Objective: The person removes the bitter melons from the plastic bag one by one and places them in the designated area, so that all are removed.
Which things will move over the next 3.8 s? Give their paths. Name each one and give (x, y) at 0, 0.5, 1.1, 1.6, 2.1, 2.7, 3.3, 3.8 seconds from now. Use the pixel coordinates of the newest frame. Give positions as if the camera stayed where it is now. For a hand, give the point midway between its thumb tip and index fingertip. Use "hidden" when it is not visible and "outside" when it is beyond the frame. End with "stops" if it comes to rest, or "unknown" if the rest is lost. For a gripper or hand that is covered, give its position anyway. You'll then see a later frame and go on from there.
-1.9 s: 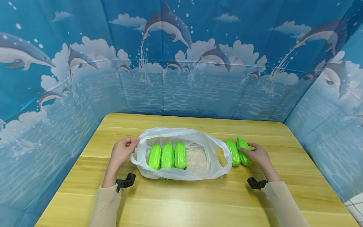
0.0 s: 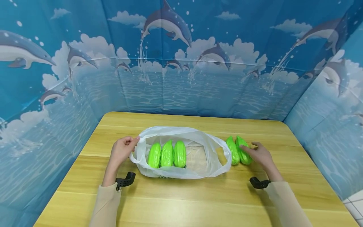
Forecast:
right hand: (253, 144) (252, 136) (243, 130) (234, 129) (226, 131) (217, 134) (208, 135) (199, 139)

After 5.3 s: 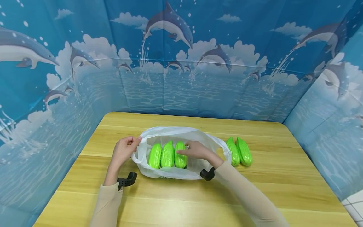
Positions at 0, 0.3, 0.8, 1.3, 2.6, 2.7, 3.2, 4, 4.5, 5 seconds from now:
green bitter melon: (180, 155) (180, 155) (180, 155) (181, 154) (184, 152) (185, 152) (189, 152) (196, 147) (200, 142) (206, 139)
right hand: (186, 148) (186, 148) (185, 150) (185, 153) (189, 145) (190, 145) (194, 146) (201, 142) (205, 137) (211, 133)

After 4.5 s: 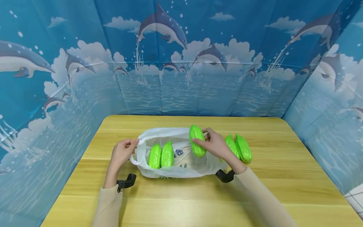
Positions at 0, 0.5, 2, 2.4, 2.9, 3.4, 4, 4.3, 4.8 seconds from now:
green bitter melon: (197, 141) (202, 137) (224, 130) (229, 130) (235, 130) (241, 131) (248, 134) (250, 135) (253, 139)
right hand: (203, 136) (208, 132) (230, 125) (236, 125) (242, 124) (247, 126) (254, 129) (256, 130) (260, 134)

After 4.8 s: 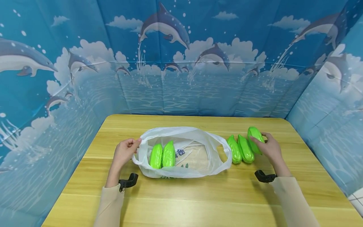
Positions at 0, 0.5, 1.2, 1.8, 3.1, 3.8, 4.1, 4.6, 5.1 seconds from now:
green bitter melon: (256, 140) (256, 143) (257, 146) stops
right hand: (263, 135) (263, 137) (264, 141) (263, 142) (264, 144) (268, 140) (269, 137) (269, 131) (264, 127)

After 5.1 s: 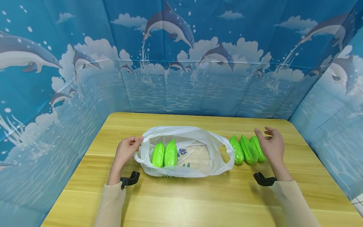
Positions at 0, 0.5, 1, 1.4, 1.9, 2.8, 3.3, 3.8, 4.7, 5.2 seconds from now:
right hand: (267, 128) (260, 124) (249, 124) (241, 125) (232, 128) (210, 129) (199, 131) (189, 133) (180, 142) (178, 145)

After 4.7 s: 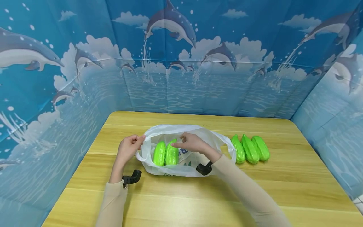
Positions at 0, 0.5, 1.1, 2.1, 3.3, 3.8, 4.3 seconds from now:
right hand: (181, 141) (180, 144) (178, 146) stops

